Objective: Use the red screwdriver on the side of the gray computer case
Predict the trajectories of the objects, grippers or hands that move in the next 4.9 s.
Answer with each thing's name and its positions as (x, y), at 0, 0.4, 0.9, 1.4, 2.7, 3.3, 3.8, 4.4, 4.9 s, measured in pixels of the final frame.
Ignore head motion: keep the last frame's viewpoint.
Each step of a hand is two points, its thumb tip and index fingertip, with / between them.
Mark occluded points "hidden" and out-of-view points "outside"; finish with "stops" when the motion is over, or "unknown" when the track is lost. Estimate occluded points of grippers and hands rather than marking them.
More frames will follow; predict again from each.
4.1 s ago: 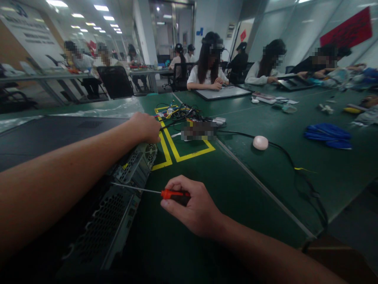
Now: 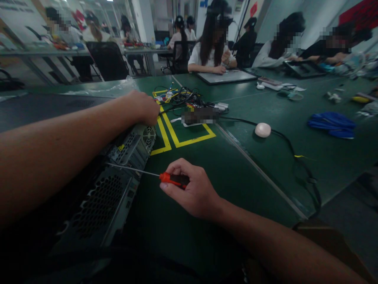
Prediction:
left hand: (154, 119)/(152, 114) (153, 118)/(154, 114) (153, 119)/(153, 115) (157, 123)/(156, 117) (159, 124)/(158, 120) (157, 122)/(156, 118) (155, 121)/(156, 118) (154, 118)/(153, 116) (154, 121)/(157, 119)

